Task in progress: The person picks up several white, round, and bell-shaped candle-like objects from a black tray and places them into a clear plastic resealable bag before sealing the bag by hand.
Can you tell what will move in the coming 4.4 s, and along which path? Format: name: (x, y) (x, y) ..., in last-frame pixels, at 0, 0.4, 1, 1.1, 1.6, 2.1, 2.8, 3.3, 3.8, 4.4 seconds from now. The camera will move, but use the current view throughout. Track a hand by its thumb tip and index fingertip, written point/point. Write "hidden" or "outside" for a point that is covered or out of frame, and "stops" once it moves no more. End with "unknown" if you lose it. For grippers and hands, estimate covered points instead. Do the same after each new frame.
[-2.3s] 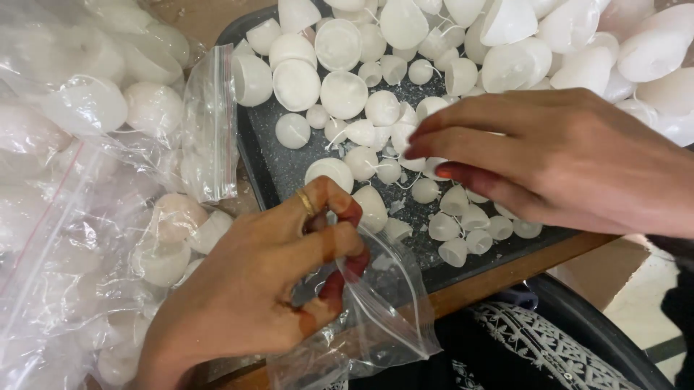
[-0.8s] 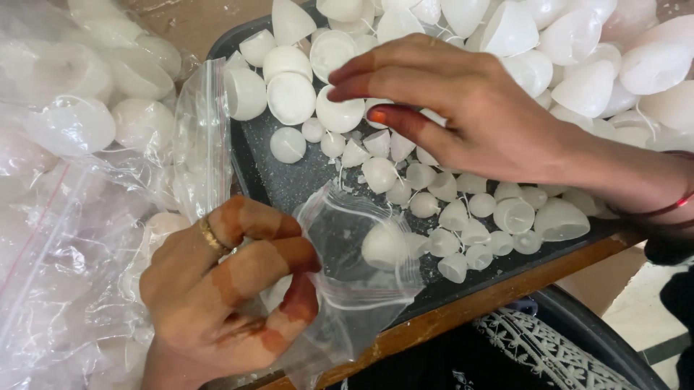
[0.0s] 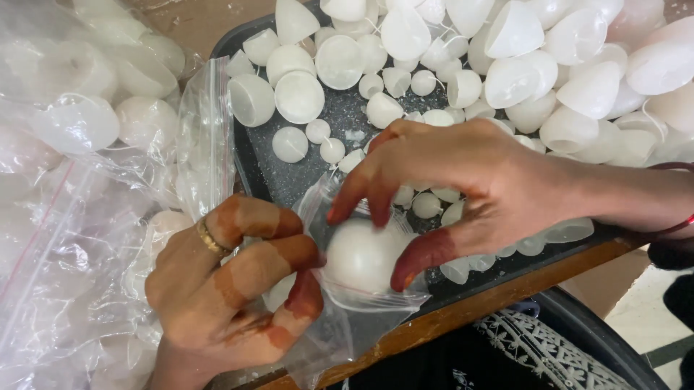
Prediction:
clear plastic resealable bag: (347, 282) (341, 273) (338, 284) (339, 280) (341, 277) (336, 282) (328, 278) (326, 287) (361, 267) (359, 231)
white bell-shaped candle: (280, 292) (283, 292) (282, 292) (283, 289) (282, 291) (281, 292) (302, 302) (296, 301) hidden hidden
white bell-shaped candle: (362, 257) (340, 279) (338, 287) (339, 285) (341, 284) (339, 290) (333, 272) hidden hidden hidden
white bell-shaped candle: (339, 61) (339, 61) (330, 67) (329, 65) (324, 91) (349, 161) hidden hidden hidden hidden
white bell-shaped candle: (299, 96) (299, 96) (299, 96) (299, 96) (290, 105) (296, 89) (335, 232) (339, 261) (345, 267) (324, 240)
left hand: (309, 260)/(308, 247) (315, 258)/(320, 251) (318, 252)/(319, 242) (317, 249)/(317, 237) (315, 248)/(316, 237) (313, 250)/(313, 239) (297, 230)/(293, 220) (297, 247)/(316, 199) (294, 234)/(278, 233) (295, 238)/(252, 198)
right hand: (397, 277)/(371, 207) (370, 105)/(318, 81) (353, 71)/(320, 68) (359, 82)/(322, 73) (346, 95)/(282, 105) (335, 126)/(307, 82) (383, 233)/(346, 206) (411, 248)/(392, 259) (502, 265)/(441, 258) (470, 182)/(454, 146)

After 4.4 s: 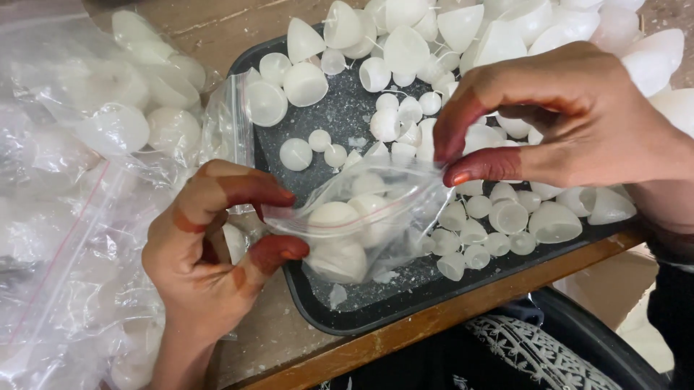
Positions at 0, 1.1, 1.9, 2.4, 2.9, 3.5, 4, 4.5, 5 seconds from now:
clear plastic resealable bag: (363, 222) (351, 182) (382, 215) (373, 188) (381, 232) (397, 222) (399, 228) (397, 228) (386, 238)
white bell-shaped candle: (334, 224) (334, 190) (359, 211) (336, 202) (353, 224) (357, 232) stops
left hand: (307, 229)/(273, 192) (392, 241)/(400, 212) (311, 189)/(315, 164) (308, 231)/(312, 225) (374, 292)/(378, 299) (333, 317)/(359, 302) (376, 301)/(390, 299) (359, 299)/(389, 305) (345, 282)/(388, 298)
right hand: (459, 180)/(445, 149) (420, 237)/(429, 234) (475, 207)/(461, 193) (466, 158)/(462, 116) (425, 224)/(425, 230) (440, 275)/(435, 289) (442, 282)/(430, 290) (428, 267)/(422, 282) (435, 247)/(432, 258)

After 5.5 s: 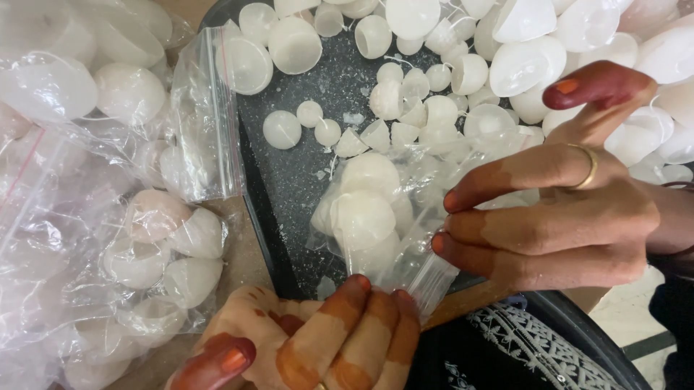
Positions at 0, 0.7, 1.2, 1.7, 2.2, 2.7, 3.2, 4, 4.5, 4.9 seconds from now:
clear plastic resealable bag: (396, 222) (394, 227) (395, 226) (391, 211) (372, 182) (372, 196) (367, 255) (358, 254) (367, 248) (371, 253)
white bell-shaped candle: (362, 219) (366, 216) (364, 217) (361, 206) (349, 184) (349, 185) (342, 237) (338, 239) (347, 237) (349, 244)
left hand: (372, 322)/(371, 298) (392, 303)/(387, 306) (378, 304)/(387, 306) (350, 249)/(362, 261) (289, 200)/(272, 202) (308, 321)/(317, 254) (350, 288)/(396, 283) (354, 298)/(394, 287) unknown
right hand: (447, 252)/(454, 262) (458, 223)/(466, 223) (443, 235)/(459, 248) (479, 188)/(481, 169) (484, 144)/(491, 123) (489, 192)/(497, 179) (482, 254)/(484, 278) (509, 209)/(483, 248) (459, 271)/(454, 285) (463, 260)/(456, 293)

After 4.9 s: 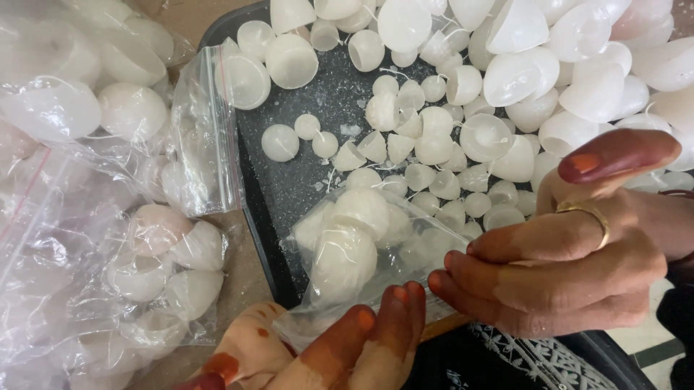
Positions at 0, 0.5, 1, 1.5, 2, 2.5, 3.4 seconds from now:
clear plastic resealable bag: (367, 262) (369, 263) (373, 258) (374, 258) (386, 233) (387, 234) (388, 218)
white bell-shaped candle: (345, 253) (348, 256) (351, 256) (349, 259) (362, 240) (362, 226) (356, 217)
right hand: (457, 267)/(451, 300) (466, 275)/(455, 297) (454, 277)/(451, 296) (462, 279)/(462, 298) (460, 242)/(466, 244) (452, 256)/(459, 231) (475, 210)/(473, 184)

